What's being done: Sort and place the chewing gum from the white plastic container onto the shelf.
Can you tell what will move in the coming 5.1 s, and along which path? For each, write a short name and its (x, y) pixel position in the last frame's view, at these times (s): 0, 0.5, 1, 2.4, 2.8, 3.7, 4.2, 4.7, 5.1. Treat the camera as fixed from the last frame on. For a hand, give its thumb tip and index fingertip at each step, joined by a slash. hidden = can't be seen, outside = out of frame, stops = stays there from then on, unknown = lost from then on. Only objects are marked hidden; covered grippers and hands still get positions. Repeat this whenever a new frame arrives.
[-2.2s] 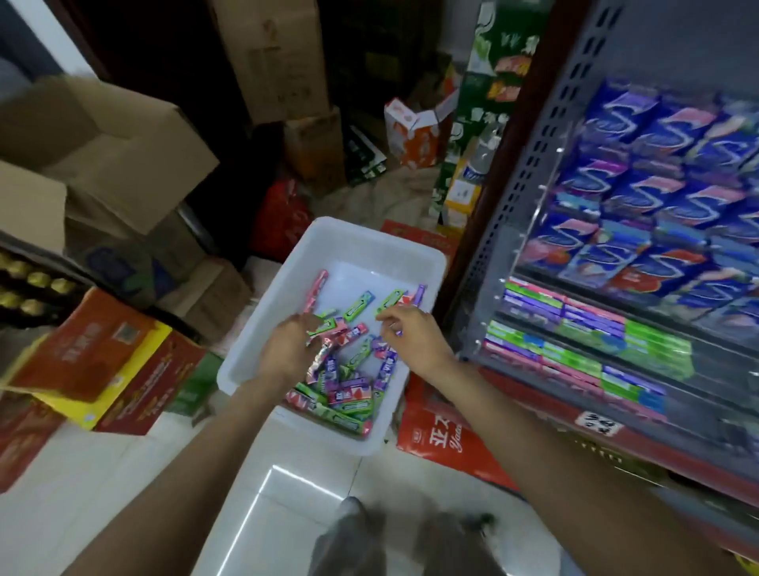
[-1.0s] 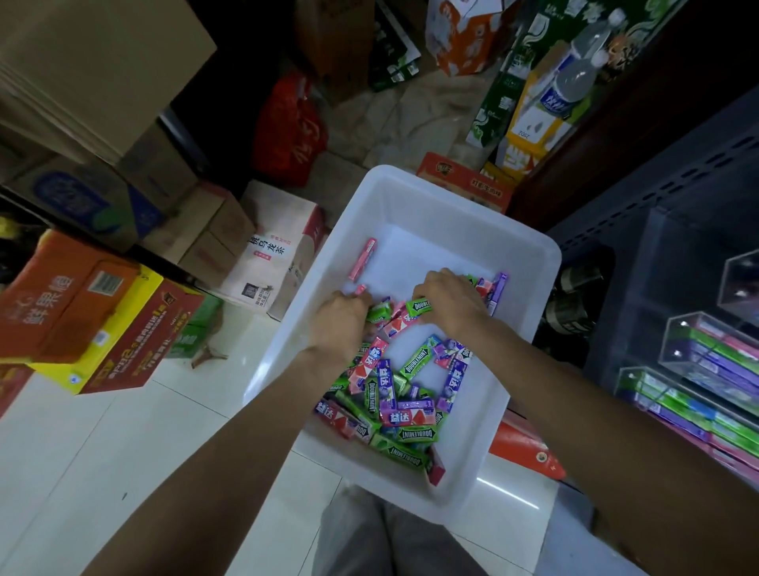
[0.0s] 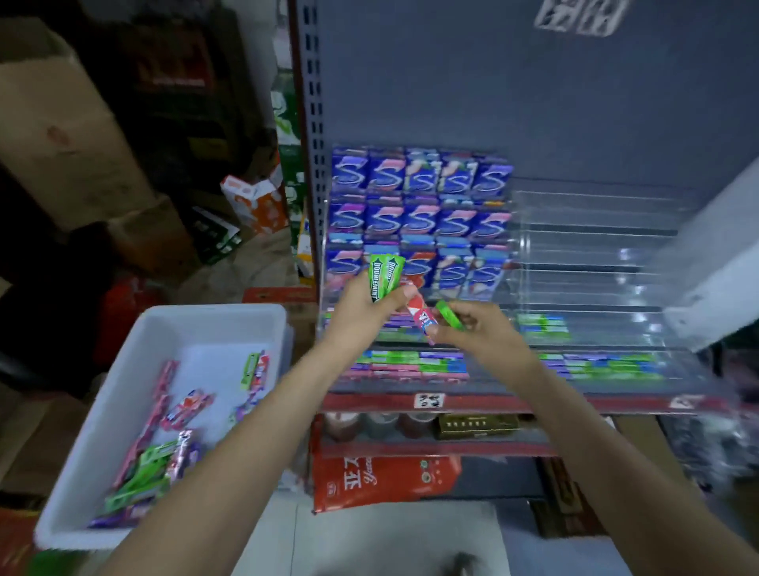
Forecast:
green Doublemint gum pack: (449, 315) (677, 310) (667, 315) (619, 318) (624, 312) (635, 299) (603, 321) stops
green Doublemint gum pack: (393, 273) (616, 296) (571, 313) (590, 315) (584, 309) (595, 322) (600, 321) (598, 318) (634, 307)
green Doublemint gum pack: (377, 276) (600, 294) (556, 313) (574, 315) (567, 309) hidden hidden hidden (570, 326)
pink Extra gum pack: (420, 312) (689, 328) (664, 321) (651, 334) stops
left hand: (407, 289)/(400, 296) (637, 317)/(625, 313) (581, 321)/(568, 323) (587, 328)/(600, 330) (585, 321)/(591, 317) (597, 337)/(585, 325) (599, 335)/(594, 327) (597, 329)/(588, 324) (593, 337)/(585, 316)
right hand: (420, 329)/(420, 326) (633, 325)/(632, 305) (638, 315)/(636, 312) (622, 330)/(612, 313) (602, 324)/(581, 321) (644, 298)/(654, 292) (618, 320)/(603, 312) (612, 308)/(601, 306) (643, 307)/(646, 300)

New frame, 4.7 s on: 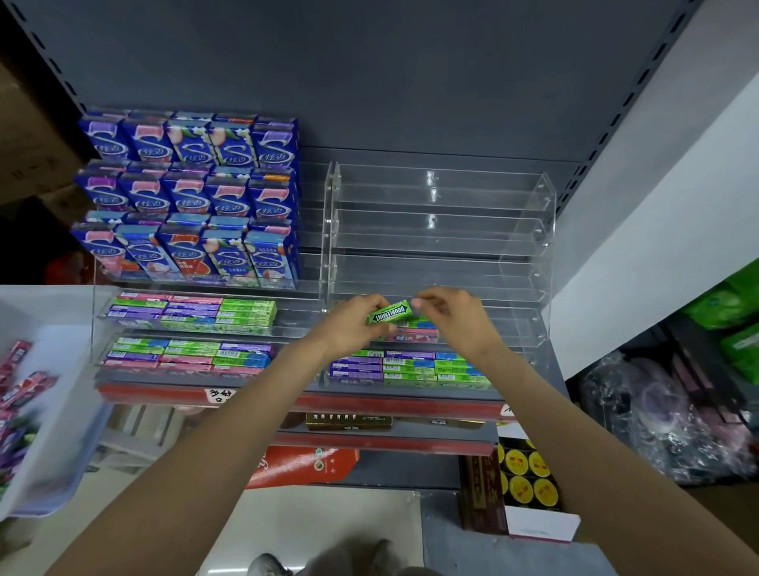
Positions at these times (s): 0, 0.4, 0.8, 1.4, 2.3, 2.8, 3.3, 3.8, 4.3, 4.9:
green Doublemint gum pack: (390, 312) (440, 300) (419, 312) (404, 308) stops
green Doublemint gum pack: hidden (375, 319) (377, 321) (348, 312) hidden hidden hidden hidden hidden (358, 308)
pink Extra gum pack: hidden hidden hidden hidden (9, 385) (54, 366) (63, 357) (22, 338) (32, 295) (367, 272)
pink Extra gum pack: hidden hidden hidden hidden hidden hidden hidden (16, 346) (25, 299) (302, 276)
pink Extra gum pack: hidden hidden hidden hidden hidden hidden hidden (7, 355) (12, 301) (286, 281)
pink Extra gum pack: hidden hidden hidden hidden (9, 358) (9, 358) (31, 358) outside (1, 300) (273, 280)
left hand: (396, 325)/(393, 318) (395, 333)/(399, 309) (395, 329)/(401, 306) (318, 316)/(324, 300) outside (13, 384)/(21, 375) (14, 366)/(18, 358) (3, 346)/(1, 352) (20, 301)/(37, 290) (297, 278)/(297, 271)
right hand: (416, 300)/(416, 297) (460, 300)/(462, 292) (444, 320)/(439, 306) (347, 321)/(346, 307) (21, 393)/(29, 362) (57, 373)/(75, 354) (59, 365)/(82, 354) (14, 344)/(22, 346) (17, 305)/(9, 299) (371, 286)/(364, 269)

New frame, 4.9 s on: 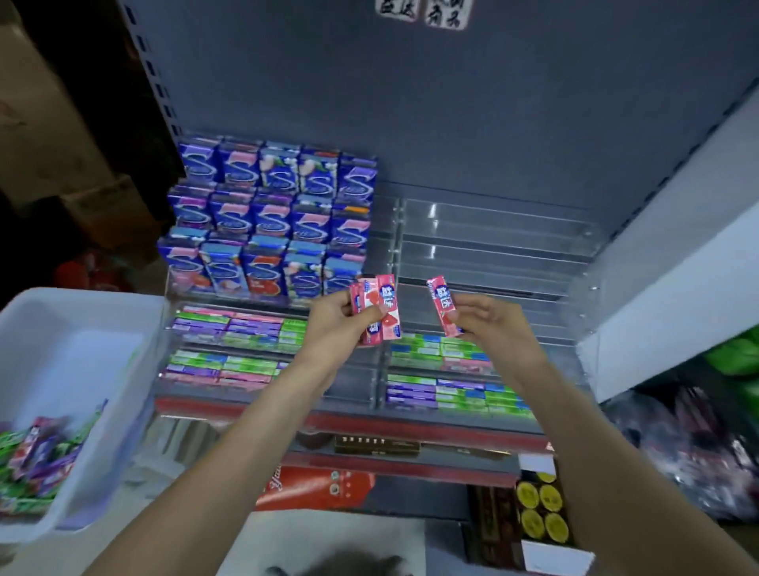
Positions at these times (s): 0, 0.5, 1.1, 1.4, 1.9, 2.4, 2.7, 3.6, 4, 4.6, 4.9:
pink Extra gum pack: (444, 305) (432, 293) (420, 311) (423, 310) (427, 314) stops
pink Extra gum pack: (388, 305) (389, 291) (386, 301) (393, 299) (452, 275) (409, 304) (415, 303) hidden hidden (429, 307) (429, 307)
pink Extra gum pack: (372, 309) (372, 293) (368, 302) (375, 302) (395, 290) (377, 301) (382, 299) (444, 294) (449, 301) (460, 291) (434, 292)
pink Extra gum pack: (359, 308) (361, 290) (356, 299) (364, 299) (386, 289) (368, 297) (372, 297) (413, 289) (420, 280) (411, 292) (406, 290)
left hand: (384, 307)/(382, 300) (385, 289)/(383, 283) (382, 298)/(379, 290) (389, 297)/(387, 291) (409, 285)/(408, 283) (392, 297)/(388, 291) (397, 293)/(393, 288) (430, 279)/(429, 277) (437, 272)/(435, 269) (416, 301)/(404, 297) (418, 299)/(408, 301)
right hand: (447, 319)/(441, 302) (447, 296)/(433, 282) (422, 315)/(417, 303) (428, 311)/(423, 294) (453, 278)/(443, 256) (418, 304)/(410, 296) (424, 302)/(417, 294) (445, 277)/(437, 261) (447, 292)/(438, 264) (470, 290)/(472, 289) (460, 296)/(457, 288)

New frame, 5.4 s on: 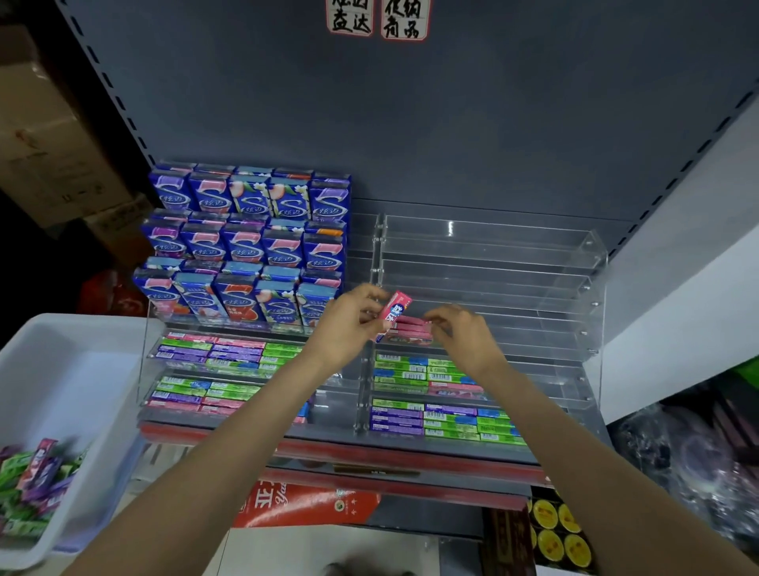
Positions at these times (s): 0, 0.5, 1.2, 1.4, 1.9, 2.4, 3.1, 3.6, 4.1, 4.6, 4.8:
pink Extra gum pack: (393, 311) (399, 291) (414, 313) (414, 312) (416, 313) (413, 315) stops
purple Extra gum pack: hidden hidden hidden hidden hidden hidden hidden (183, 367) (183, 367) (178, 385) (158, 398)
pink Extra gum pack: hidden hidden hidden hidden hidden hidden hidden (70, 445) (70, 445) (79, 427) (79, 420)
left hand: (391, 324)/(391, 299) (403, 298)/(397, 276) (399, 309)/(408, 296) (375, 330)/(397, 306) (399, 329)/(414, 301) (371, 346)/(395, 323) (220, 372)/(228, 352) outside (51, 443)/(64, 411) (51, 431)/(64, 407) (65, 418)/(69, 400)
right hand: (432, 323)/(424, 314) (439, 323)/(425, 312) (441, 322)/(433, 311) (441, 324)/(430, 314) (426, 336)/(420, 312) (425, 338)/(423, 310) (276, 363)/(264, 351) (36, 447)/(48, 420) (85, 426)/(116, 385) (114, 395)/(118, 373) (130, 394)/(133, 379)

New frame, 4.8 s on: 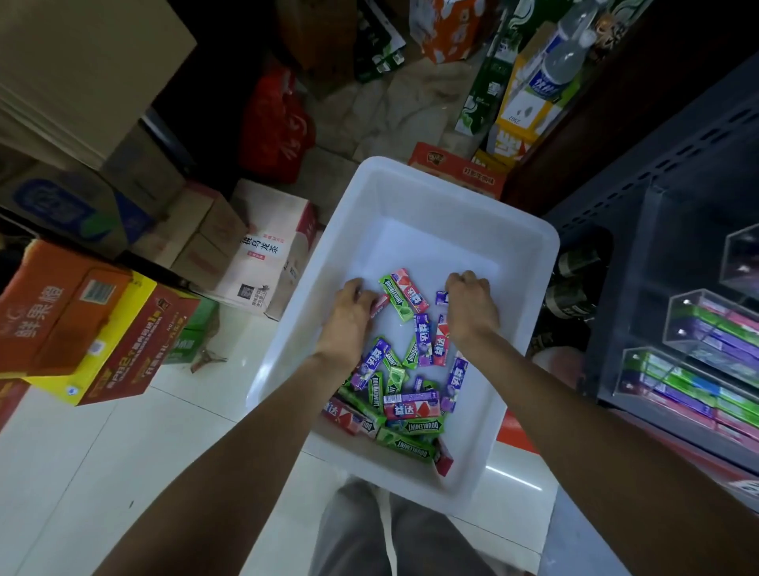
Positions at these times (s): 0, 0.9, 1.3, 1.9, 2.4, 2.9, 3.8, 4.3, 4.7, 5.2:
purple Extra gum pack: (442, 298) (421, 284) (420, 281) (549, 290) outside outside hidden hidden outside outside
pink Extra gum pack: (410, 290) (425, 273) (455, 280) (543, 301) outside outside outside outside outside outside
green Doublemint gum pack: (396, 297) (409, 278) (412, 289) (531, 293) outside outside outside outside outside outside
pink Extra gum pack: (378, 305) (394, 293) (396, 278) (492, 269) outside outside outside outside outside outside
left hand: (387, 308)/(379, 281) (374, 293)/(378, 286) (389, 285)/(386, 286) (547, 288)/(540, 284) outside outside outside outside outside outside
right hand: (459, 304)/(454, 281) (422, 300)/(444, 280) (420, 297)/(433, 287) (518, 333)/(543, 340) outside outside outside outside outside outside

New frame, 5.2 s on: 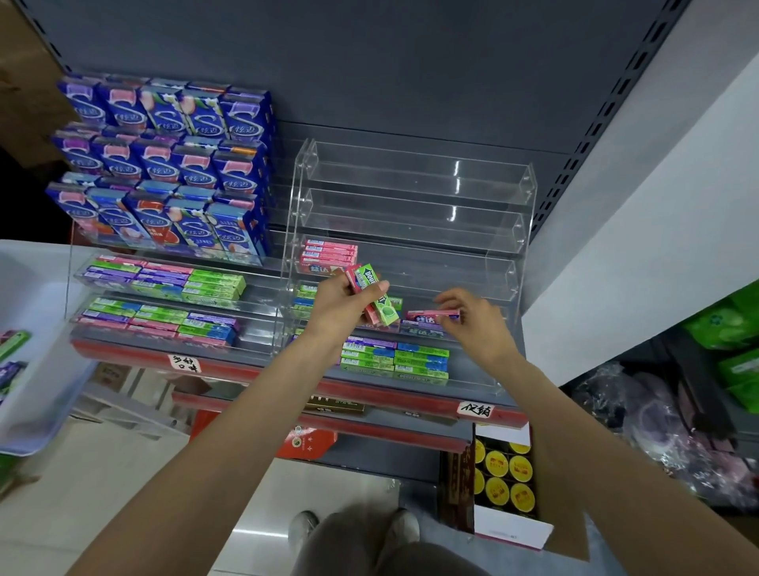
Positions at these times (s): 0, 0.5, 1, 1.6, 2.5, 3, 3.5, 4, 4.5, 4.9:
green Doublemint gum pack: (376, 295) (380, 292) (395, 289) (424, 309) (422, 313) (422, 313) (422, 313) (422, 313) (422, 313) hidden
pink Extra gum pack: (362, 295) (365, 295) (380, 293) (378, 279) (419, 291) (434, 297) (432, 305) (414, 305) (339, 307) hidden
left hand: (385, 282)/(382, 282) (387, 283)/(384, 288) (403, 282)/(397, 281) (381, 275)/(376, 270) (403, 290)/(405, 280) (404, 300)/(411, 282) (413, 322)/(423, 294) (392, 311)/(398, 289) (81, 301)/(93, 288) outside
right hand: (439, 316)/(433, 304) (431, 314)/(422, 307) (416, 297)/(415, 287) (457, 315)/(440, 307) (448, 311)/(442, 297) (453, 305)/(455, 302) (456, 314)/(455, 301) (423, 317)/(426, 300) (130, 307)/(129, 302) outside

